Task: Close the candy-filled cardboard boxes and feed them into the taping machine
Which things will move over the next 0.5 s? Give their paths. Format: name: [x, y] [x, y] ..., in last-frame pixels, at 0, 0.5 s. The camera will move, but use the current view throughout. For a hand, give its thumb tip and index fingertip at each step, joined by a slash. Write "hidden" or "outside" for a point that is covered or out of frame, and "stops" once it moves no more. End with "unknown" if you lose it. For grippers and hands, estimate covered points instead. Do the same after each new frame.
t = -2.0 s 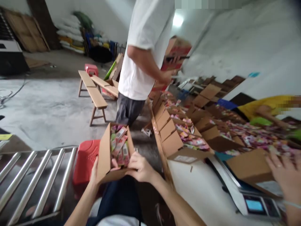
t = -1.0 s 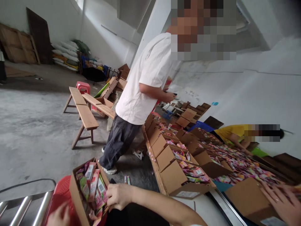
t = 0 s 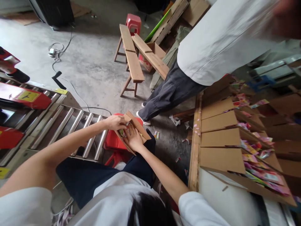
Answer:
left hand: [127, 128]/[124, 128] [123, 114]/[124, 110]
right hand: [124, 138]/[125, 127] [127, 141]/[135, 123]

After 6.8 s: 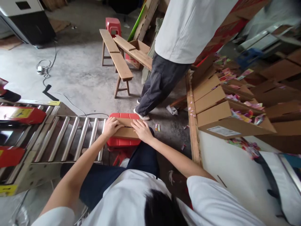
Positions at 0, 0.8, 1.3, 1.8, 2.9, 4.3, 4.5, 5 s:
candy-filled cardboard box: [126, 128] [134, 118] [85, 134] outside hidden hidden hidden hidden
candy-filled cardboard box: hidden hidden hidden hidden [283, 147] [209, 160] [156, 134] [128, 122]
left hand: [123, 125]/[119, 126] [124, 126]/[129, 122] [98, 147]/[109, 149] [95, 156]/[103, 151] [137, 148]/[133, 147] [166, 133]/[177, 147] [133, 122]/[142, 131] [110, 116]/[109, 114]
right hand: [135, 130]/[131, 123] [142, 121]/[142, 110] [98, 142]/[91, 126] [4, 150]/[3, 123] [229, 121]/[225, 119] [230, 189]/[234, 194] [166, 149]/[168, 148] [141, 133]/[141, 133]

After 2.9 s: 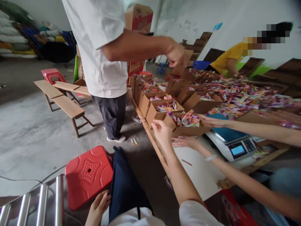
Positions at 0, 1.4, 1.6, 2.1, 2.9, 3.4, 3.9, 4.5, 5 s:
candy-filled cardboard box: [184, 126] [147, 169] [106, 168] [81, 169] [82, 172] [74, 175] [90, 176] [86, 166] [83, 165]
left hand: [107, 191]/[108, 190] [125, 156]/[141, 163] [94, 163]/[108, 165] [62, 172]/[64, 169] [72, 156]/[75, 155] [52, 154]/[52, 151] [86, 140]/[89, 132] [80, 157]/[82, 162] [81, 150]/[81, 160]
right hand: [154, 123]/[154, 121] [165, 190]/[171, 191] [120, 179]/[123, 175] [107, 168]/[108, 168] [86, 177]/[79, 162] [77, 170]/[72, 161] [84, 166]/[79, 161] [84, 173]/[81, 165] [91, 166]/[85, 160]

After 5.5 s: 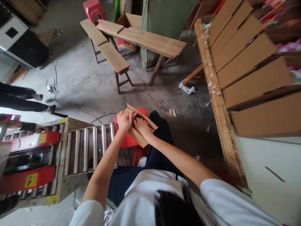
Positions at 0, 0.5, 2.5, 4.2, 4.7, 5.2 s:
candy-filled cardboard box: [140, 126] [141, 126] [25, 169] hidden hidden hidden
candy-filled cardboard box: [269, 119] [269, 119] hidden [237, 139] [134, 128] [137, 127]
right hand: [137, 123]/[134, 120] [142, 116]/[142, 108] [40, 176]/[30, 160] unknown

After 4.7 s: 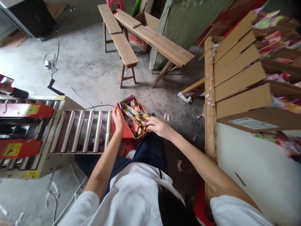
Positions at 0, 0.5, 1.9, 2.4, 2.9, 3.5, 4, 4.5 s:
candy-filled cardboard box: [133, 117] [136, 117] [140, 114] [79, 130] hidden hidden hidden hidden
candy-filled cardboard box: outside outside outside outside outside outside outside [130, 115]
left hand: [118, 108]/[118, 105] [125, 102]/[129, 103] unknown
right hand: [150, 130]/[146, 130] [128, 119]/[129, 108] [143, 125]/[150, 109] [92, 141]/[79, 126] [131, 122]/[135, 116] [284, 138]/[290, 147] outside [147, 128]/[146, 130]

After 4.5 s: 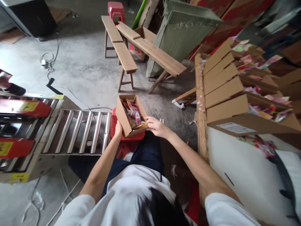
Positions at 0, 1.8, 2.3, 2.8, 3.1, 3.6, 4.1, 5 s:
candy-filled cardboard box: [131, 116] [126, 118] [42, 128] hidden hidden hidden hidden hidden
candy-filled cardboard box: outside outside outside outside [273, 139] [278, 179] [139, 118] [129, 111]
right hand: [146, 129]/[145, 131] [134, 126]/[139, 111] [68, 138]/[53, 123] [130, 108]/[131, 103] [249, 129]/[266, 132] outside [147, 137]/[150, 138] [123, 116]/[123, 112]

